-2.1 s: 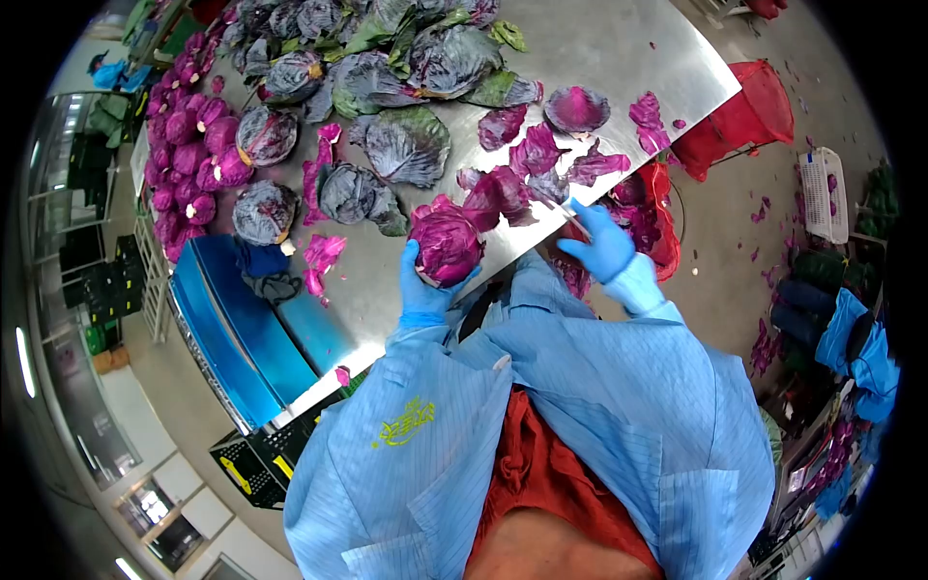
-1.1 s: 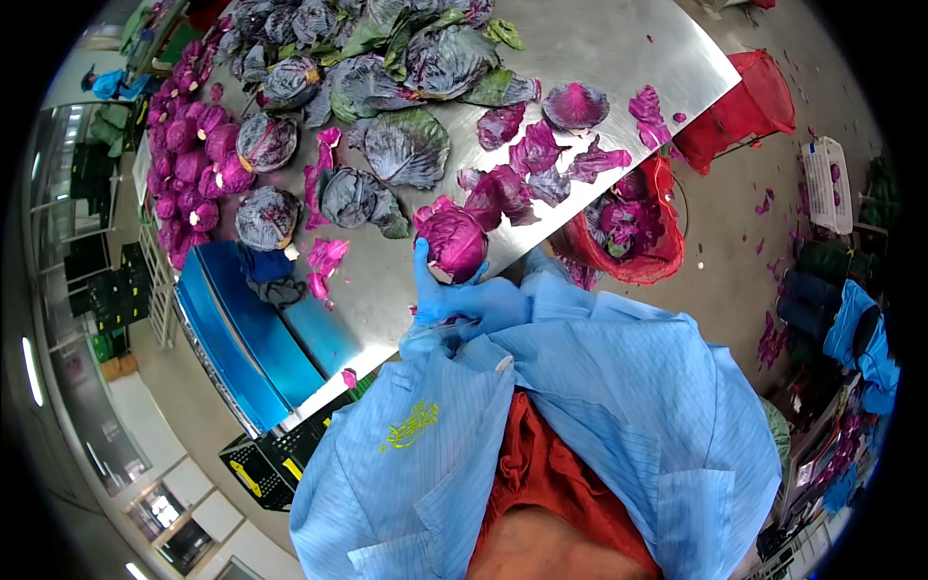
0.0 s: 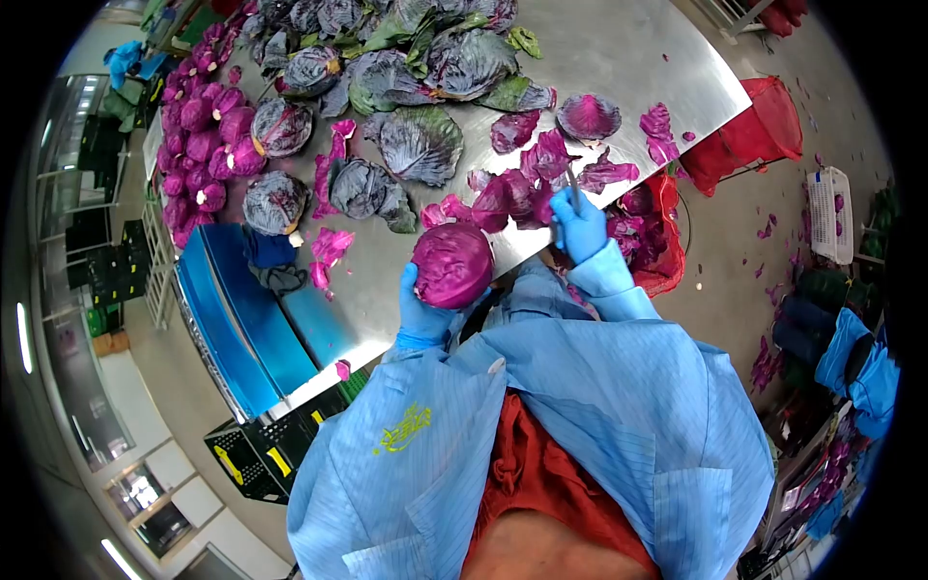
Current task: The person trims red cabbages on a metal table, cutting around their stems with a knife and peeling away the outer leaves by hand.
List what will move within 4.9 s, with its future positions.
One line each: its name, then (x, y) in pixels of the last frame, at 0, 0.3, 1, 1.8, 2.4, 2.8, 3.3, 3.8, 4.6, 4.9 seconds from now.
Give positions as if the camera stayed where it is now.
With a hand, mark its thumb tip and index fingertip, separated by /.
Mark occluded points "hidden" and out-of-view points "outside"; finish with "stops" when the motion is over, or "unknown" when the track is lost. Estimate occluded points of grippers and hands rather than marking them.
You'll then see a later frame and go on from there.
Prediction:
trimmed red cabbage head: (452, 264) (444, 262) (443, 247) (469, 236) (475, 244) (466, 247) (421, 258) (431, 252) (442, 243) (442, 243)
curved trimming knife: (574, 190) (613, 238) (454, 245) (470, 256) (512, 206) (522, 196) (517, 214) (476, 242) (470, 251) (474, 251)
dark purple cabbage leaf: (545, 204) (614, 229) hidden hidden hidden hidden hidden hidden hidden hidden
left hand: (409, 263)/(448, 243) (456, 276)/(421, 231) (460, 258)/(422, 232) (487, 244)/(448, 213) (498, 264)/(437, 227) (468, 254)/(436, 230) (363, 269)/(425, 230) (432, 256)/(401, 230) (460, 253)/(412, 227) (462, 249)/(413, 225)
right hand: (554, 200)/(552, 206) (611, 251)/(622, 234) (449, 265)/(450, 231) (462, 254)/(471, 241) (493, 217)/(495, 216) (497, 209)/(492, 217) (502, 230)/(499, 240) (485, 236)/(479, 229) (476, 260)/(480, 255) (479, 260)/(481, 254)

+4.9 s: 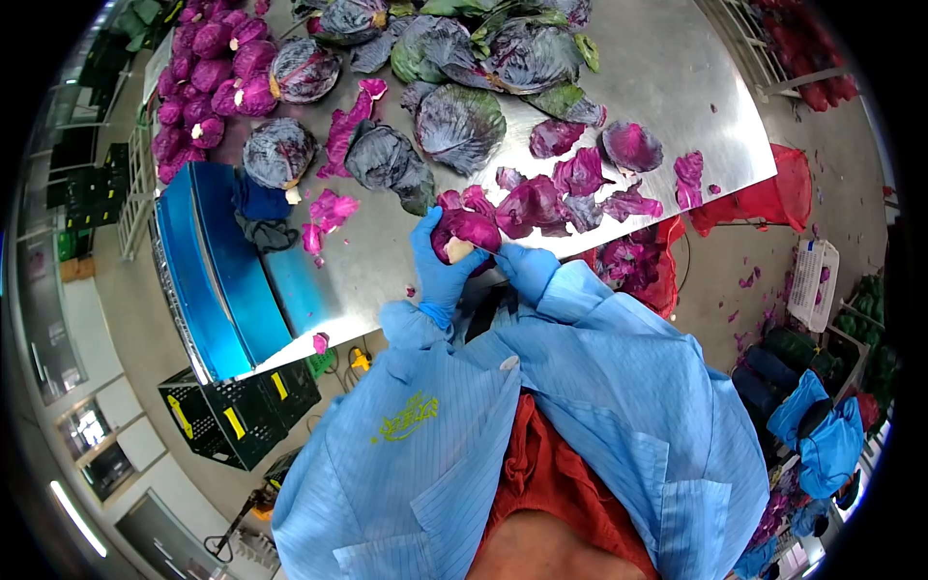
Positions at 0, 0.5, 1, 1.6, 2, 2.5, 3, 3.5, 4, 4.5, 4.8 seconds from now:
trimmed red cabbage head: (465, 239) (464, 240) (466, 236) (469, 234) (465, 244) (464, 251) (452, 259) (448, 265) (445, 264) (467, 262) (472, 267)
curved trimming knife: (492, 252) (487, 251) (497, 241) (506, 200) (489, 222) (511, 181) (481, 215) (494, 211) (608, 178) (583, 240) (508, 243)
bright magenta cabbage leaf: hidden hidden hidden hidden hidden hidden (456, 216) (460, 223) (571, 183) hidden hidden
left hand: (485, 250)/(437, 213) (483, 249)/(435, 214) (485, 240)/(435, 211) (486, 243)/(438, 211) (487, 254)/(442, 217) (482, 262)/(440, 222) (450, 256)/(418, 239) (443, 262)/(425, 242) (424, 265)/(428, 239) (455, 266)/(445, 230) (469, 278)/(445, 233)
right hand: (496, 263)/(498, 257) (505, 272)/(501, 260) (499, 252)/(508, 248) (501, 214)/(510, 203) (477, 232)/(480, 214) (494, 194)/(498, 211) (468, 231)/(480, 224) (479, 224)/(489, 239) (585, 190)/(587, 207) (574, 265)/(590, 216) (494, 274)/(508, 226)

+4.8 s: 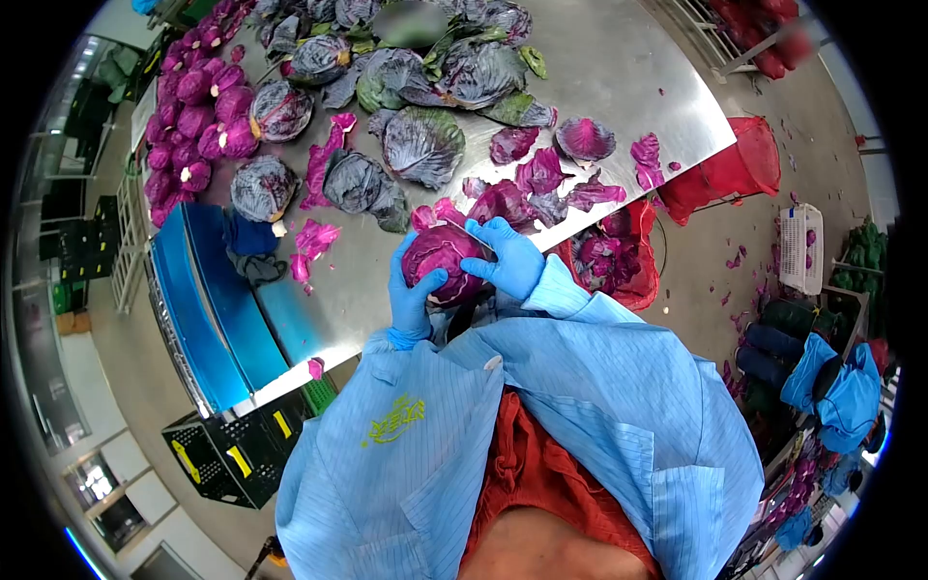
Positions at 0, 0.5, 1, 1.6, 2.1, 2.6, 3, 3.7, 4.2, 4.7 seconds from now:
trimmed red cabbage head: (445, 265) (449, 273) (442, 264) (456, 274) (456, 281) (460, 280) stops
curved trimming knife: (476, 239) (477, 240) (615, 238) (469, 270) (471, 277) (468, 274) (466, 268) (503, 261) (486, 274) (477, 280)
left hand: (443, 273)/(417, 238) (447, 285)/(418, 247) (409, 265)/(428, 243) (438, 271)/(448, 251) (440, 274)/(452, 260) (438, 265)/(457, 257) (445, 264)/(458, 253) stops
right hand: (466, 268)/(474, 224) (481, 249)/(478, 242) (607, 246)/(618, 242) (470, 302)/(449, 261) (474, 308)/(459, 268) (477, 307)/(451, 266) (477, 304)/(460, 267) (487, 297)/(480, 259) (482, 310)/(467, 267) (482, 315)/(472, 276)

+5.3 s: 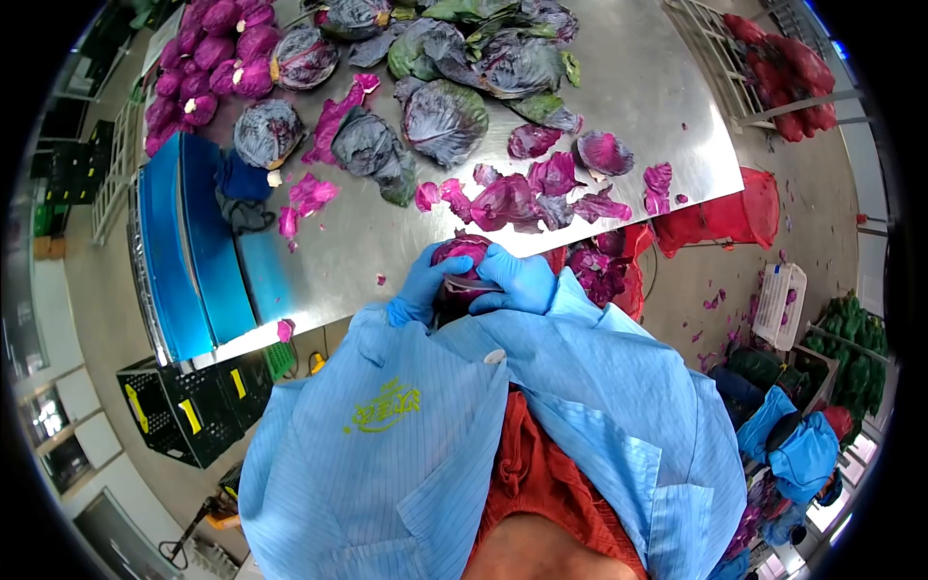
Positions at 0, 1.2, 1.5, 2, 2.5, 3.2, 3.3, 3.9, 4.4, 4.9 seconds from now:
trimmed red cabbage head: (465, 271) (463, 239) (468, 246) (468, 252) (466, 256) (453, 243) (456, 242) (461, 240) (447, 247) (453, 248)
curved trimming knife: (476, 284) (549, 234) (490, 247) (485, 257) (472, 265) (559, 252) (571, 250) (489, 247) (515, 225) (614, 252)
small purple leaf scrap: hidden hidden hidden hidden hidden (497, 265) (522, 260) hidden hidden hidden
left hand: (466, 260)/(472, 246) (441, 221)/(464, 218) (452, 229)/(464, 222) (456, 238)/(460, 231) (458, 240)/(460, 233) (426, 225)/(452, 225) (426, 221)/(456, 220) (426, 221)/(461, 221) (418, 228)/(453, 225) (429, 226)/(449, 225)
right hand: (476, 280)/(467, 260) (537, 267)/(554, 220) (470, 277)/(473, 229) (474, 281)/(472, 243) (470, 289)/(465, 252) (506, 280)/(508, 272) (539, 273)/(543, 268) (475, 261)/(503, 211) (511, 229)/(509, 222) (603, 262)/(623, 241)

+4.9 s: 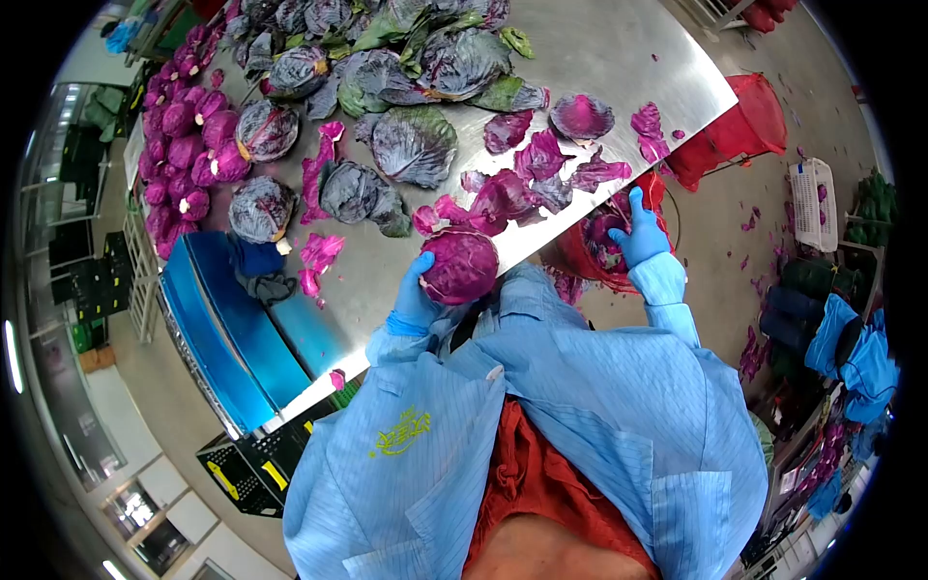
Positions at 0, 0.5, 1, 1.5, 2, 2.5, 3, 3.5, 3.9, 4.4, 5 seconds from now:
trimmed red cabbage head: (458, 267) (465, 264) (452, 258) (447, 244) (429, 244) (436, 251) (465, 244) (462, 249) (463, 248) (457, 251) (456, 255)
curved trimming knife: (622, 216) (471, 231) (479, 235) (499, 230) (459, 245) (611, 215) (487, 248) (533, 216) (606, 221) (500, 234) (483, 246)
left hand: (426, 255)/(449, 244) (435, 246)/(466, 241) (430, 242)/(447, 236) (449, 239)/(419, 211) (414, 241)/(424, 236) (400, 247)/(429, 231) (427, 236)/(465, 226) (431, 244)/(460, 229) (433, 243)/(456, 230) (451, 252)/(438, 232) (463, 260)/(435, 246)
right hand: (614, 230)/(628, 201) (482, 278)/(469, 244) (501, 242)/(499, 230) (497, 254)/(492, 245) (467, 263)/(458, 255) (597, 221)/(607, 196) (484, 260)/(480, 220) (526, 217)/(519, 210) (588, 224)/(607, 189) (479, 251)/(485, 212) (492, 256)/(492, 224)

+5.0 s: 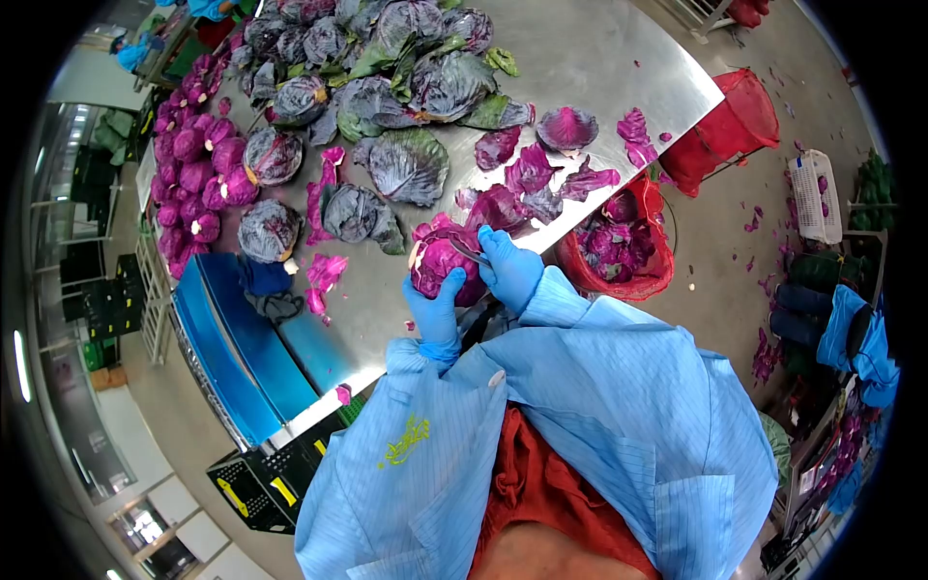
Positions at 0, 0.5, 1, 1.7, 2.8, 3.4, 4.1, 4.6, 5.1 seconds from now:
trimmed red cabbage head: (448, 267) (442, 278) (460, 284) (458, 279) (476, 273) (477, 275) (481, 298) (484, 296) (492, 296)
curved trimming knife: (474, 257) (468, 254) (527, 215) (614, 197) (532, 241) (605, 222) (481, 260) (476, 259) (490, 267)
large purple cabbage leaf: hidden (456, 247) (501, 265) (581, 238) hidden hidden hidden hidden hidden
left hand: (453, 271)/(429, 259) (441, 277)/(421, 269) (427, 287)/(450, 265) (418, 285)/(451, 254) (444, 278)/(473, 252) (456, 284)/(467, 248) (471, 315)/(468, 256) (480, 311)/(475, 255) (486, 310)/(478, 257)
right hand: (483, 267)/(482, 236) (472, 266)/(476, 259) (504, 241)/(503, 251) (592, 216)/(594, 232) (516, 260)/(503, 252) (584, 242)/(587, 209) (488, 268)/(465, 253) (482, 264)/(485, 257) (501, 278)/(486, 256)

